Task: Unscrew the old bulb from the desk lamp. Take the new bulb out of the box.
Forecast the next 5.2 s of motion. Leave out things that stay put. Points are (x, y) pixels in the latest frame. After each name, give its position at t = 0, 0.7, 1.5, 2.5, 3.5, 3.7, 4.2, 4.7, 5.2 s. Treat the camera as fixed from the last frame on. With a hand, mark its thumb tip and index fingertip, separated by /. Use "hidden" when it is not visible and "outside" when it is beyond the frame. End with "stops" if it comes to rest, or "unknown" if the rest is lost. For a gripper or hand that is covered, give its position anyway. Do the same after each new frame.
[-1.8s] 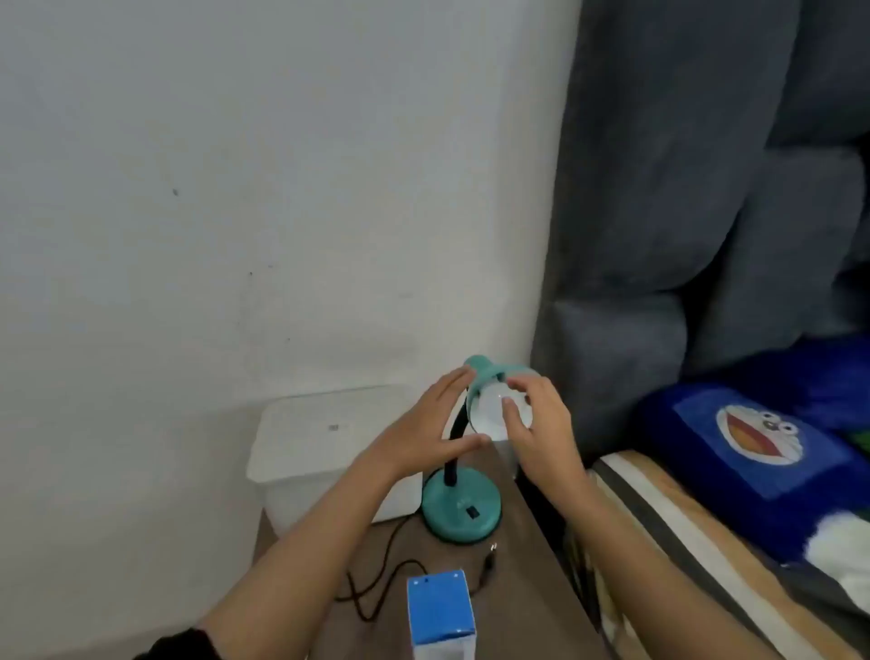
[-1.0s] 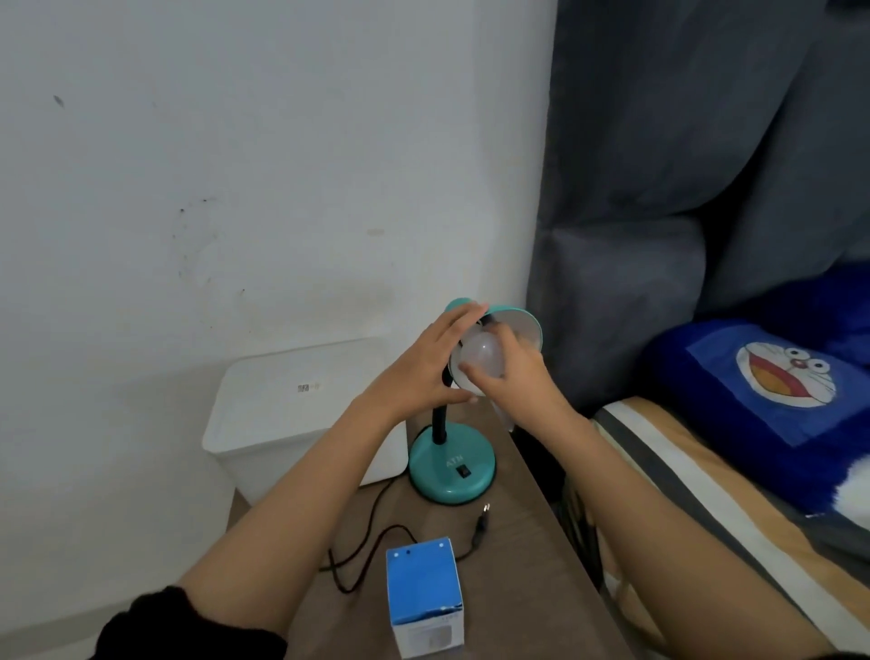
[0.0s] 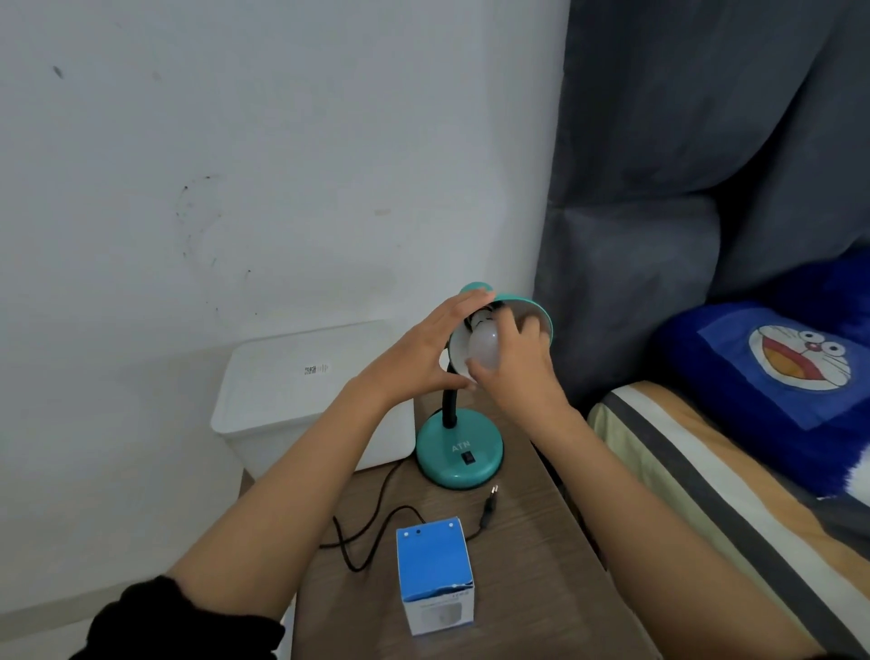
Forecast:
white light bulb: (488, 340) (493, 338) (489, 335) (494, 334) (496, 332) (491, 338) (489, 339) (511, 356) (549, 530)
left hand: (481, 385)/(490, 293) (480, 382)/(491, 293) (479, 385)/(489, 292) (479, 386)/(489, 291) (480, 384)/(492, 291) (479, 382)/(491, 291) (481, 384)/(492, 290) (482, 381)/(491, 285) (456, 525)/(421, 444)
right hand: (471, 356)/(494, 309) (473, 335)/(500, 306) (471, 323)/(488, 304) (472, 331)/(498, 311) (472, 325)/(506, 318) (479, 361)/(499, 309) (473, 344)/(492, 309) (497, 372)/(505, 325) (518, 520)/(542, 486)

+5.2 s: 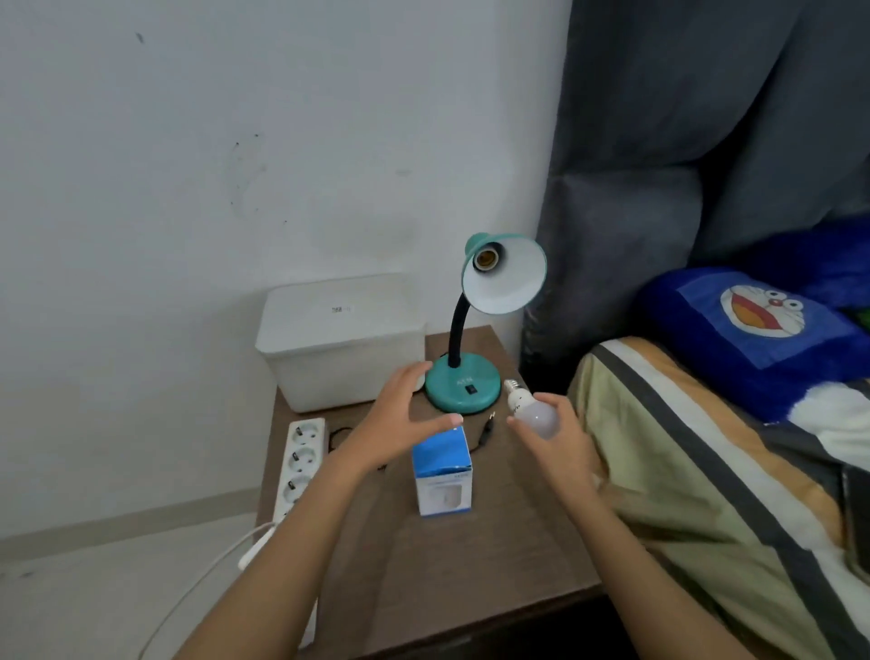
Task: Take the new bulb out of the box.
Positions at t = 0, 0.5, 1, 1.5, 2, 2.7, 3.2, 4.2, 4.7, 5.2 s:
white light bulb: (533, 412) (517, 478) (510, 491) stops
white light bulb: hidden hidden hidden (437, 458) (437, 458) (429, 457) (447, 450) (492, 441) (479, 411) (490, 439)
left hand: (460, 416)/(433, 360) (454, 490)/(416, 422) (452, 487)/(412, 419) (449, 485)/(410, 412) (449, 488)/(411, 416) (448, 490)/(411, 420) stops
right hand: (510, 419)/(531, 396) (496, 493)/(514, 467) (456, 460)/(455, 420) (442, 400)/(441, 403) (447, 411)/(454, 392) (424, 470)/(443, 458) (433, 457)/(423, 426) (472, 447)/(482, 442) (459, 389)/(463, 397) (457, 438)/(469, 427)

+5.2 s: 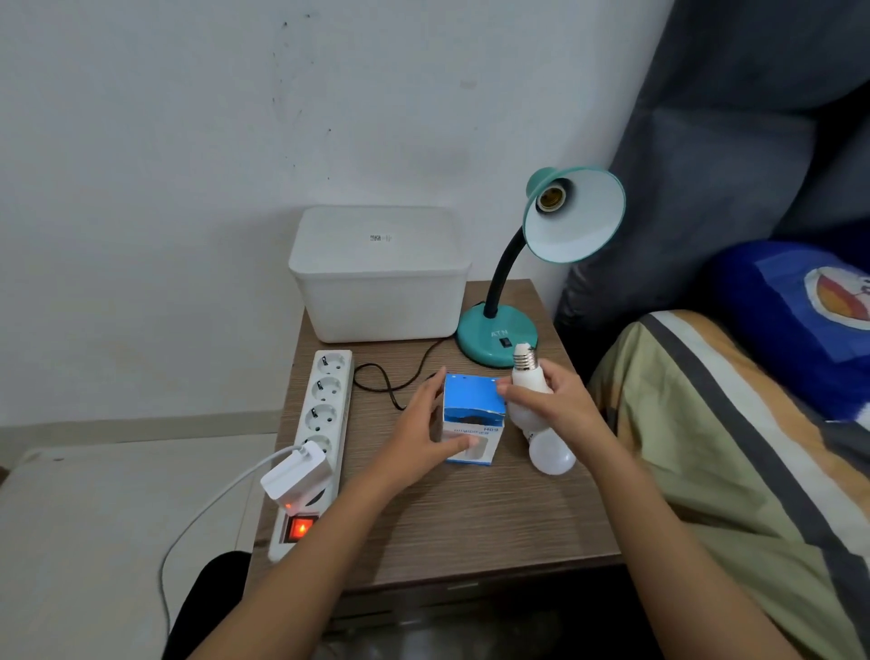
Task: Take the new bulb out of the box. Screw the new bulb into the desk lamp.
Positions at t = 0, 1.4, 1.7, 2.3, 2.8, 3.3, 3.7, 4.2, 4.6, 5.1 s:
white light bulb: (530, 395) (582, 260) (568, 234) (560, 227) (567, 212) (571, 212) (565, 209) (562, 213) (574, 206) (567, 213)
left hand: (476, 438)/(446, 368) (539, 266)/(537, 163) (551, 264)/(559, 160) (544, 256)/(565, 159) (547, 256)/(574, 151) (557, 250)/(576, 165) (547, 253)/(575, 165) stops
right hand: (496, 389)/(508, 379) (567, 233)/(576, 236) (556, 211)/(556, 219) (533, 210)/(561, 211) (543, 220)/(570, 203) (582, 177)/(586, 199) (548, 196)/(563, 206) (557, 196)/(573, 180) (571, 190)/(577, 213) (551, 205)/(583, 193)

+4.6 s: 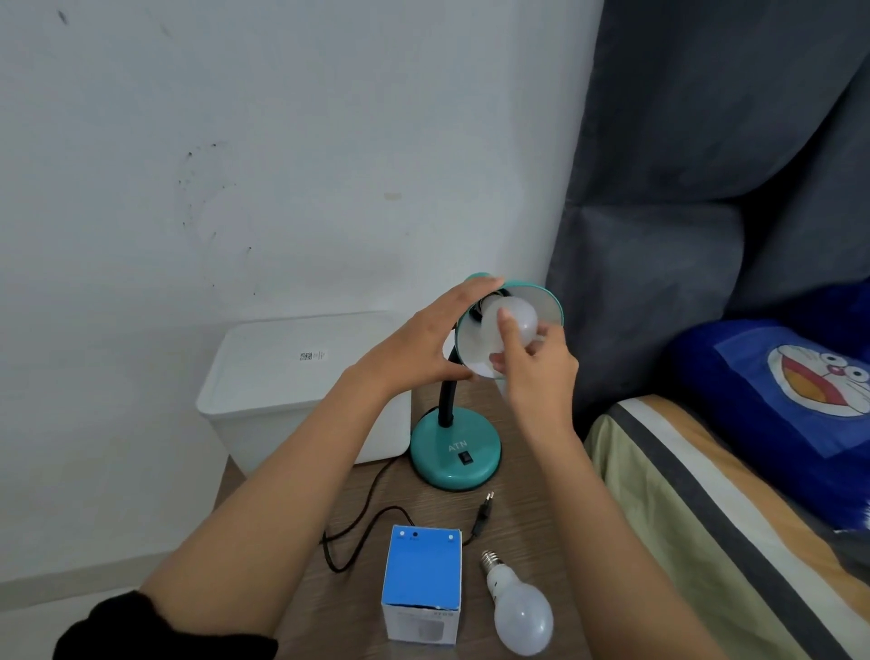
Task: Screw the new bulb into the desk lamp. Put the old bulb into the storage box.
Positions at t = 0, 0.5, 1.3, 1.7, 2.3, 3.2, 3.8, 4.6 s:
white light bulb: (511, 320) (505, 327) (503, 325) (498, 323) (496, 327) (496, 327) (498, 332) (502, 332)
left hand: (486, 372)/(498, 281) (485, 374)/(499, 282) (484, 373)/(496, 282) (484, 372)/(497, 281) (484, 371)/(497, 281) (483, 372)/(500, 279) (486, 370)/(501, 279) (439, 349)/(431, 292)
right hand: (505, 306)/(516, 325) (485, 323)/(520, 303) (493, 307)/(506, 330) (483, 306)/(501, 327) (465, 328)/(512, 309) (473, 340)/(509, 292) (472, 343)/(506, 299) (479, 307)/(489, 284)

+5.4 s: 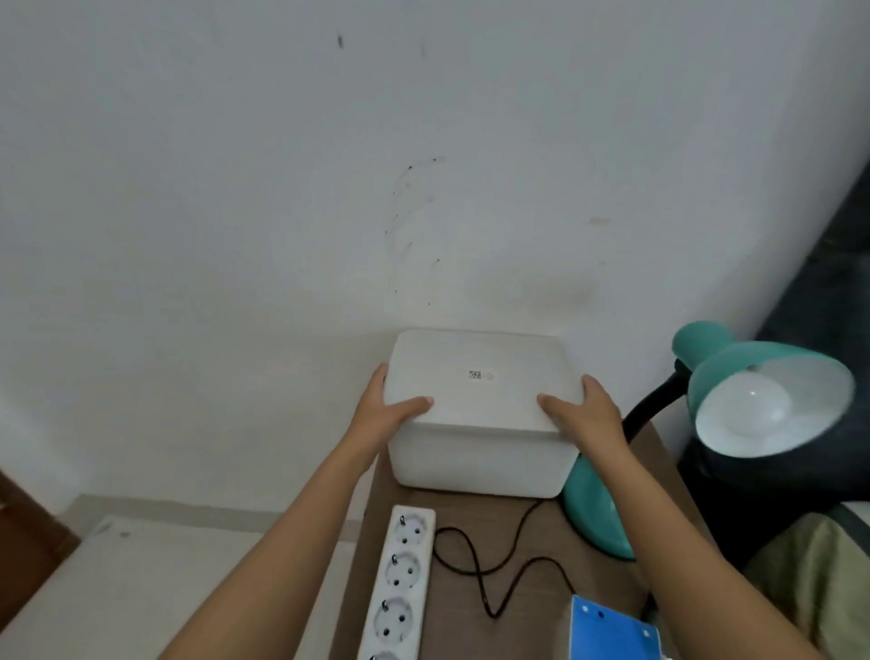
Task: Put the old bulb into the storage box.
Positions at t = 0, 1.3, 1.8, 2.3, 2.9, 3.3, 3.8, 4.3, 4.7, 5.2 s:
white light bulb: outside outside outside outside outside outside (624, 473) (516, 386) (510, 404) hidden
white storage box lid: (480, 378) outside outside outside outside stops
left hand: (431, 401)/(406, 366) outside outside outside outside/(506, 648) outside (494, 481)/(475, 488) (473, 388)/(454, 401) (463, 397)/(451, 402) (490, 416)/(465, 426)
right hand: (539, 392)/(559, 384) outside outside outside outside outside/(751, 655) (618, 498)/(634, 450) (506, 393)/(522, 377) (502, 414)/(516, 393) (588, 424)/(595, 412)

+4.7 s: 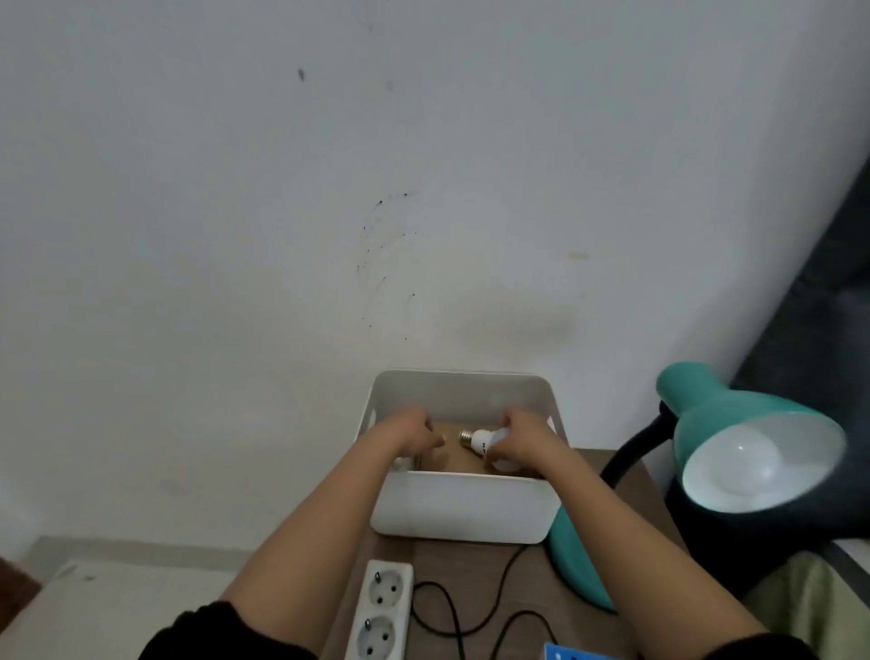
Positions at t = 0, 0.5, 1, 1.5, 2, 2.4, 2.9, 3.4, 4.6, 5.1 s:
white storage box lid: outside outside outside outside outside outside (468, 458) (467, 420) stops
left hand: (443, 438)/(431, 442) (465, 478)/(438, 490) outside outside outside outside (382, 486)/(345, 435) (398, 422)/(367, 396) (377, 410)/(358, 390) (379, 408)/(361, 390)
right hand: (483, 456)/(498, 432) (569, 486)/(577, 468) outside outside outside outside (558, 489)/(588, 447) (538, 427)/(568, 405) (536, 411)/(563, 394) (540, 420)/(561, 406)

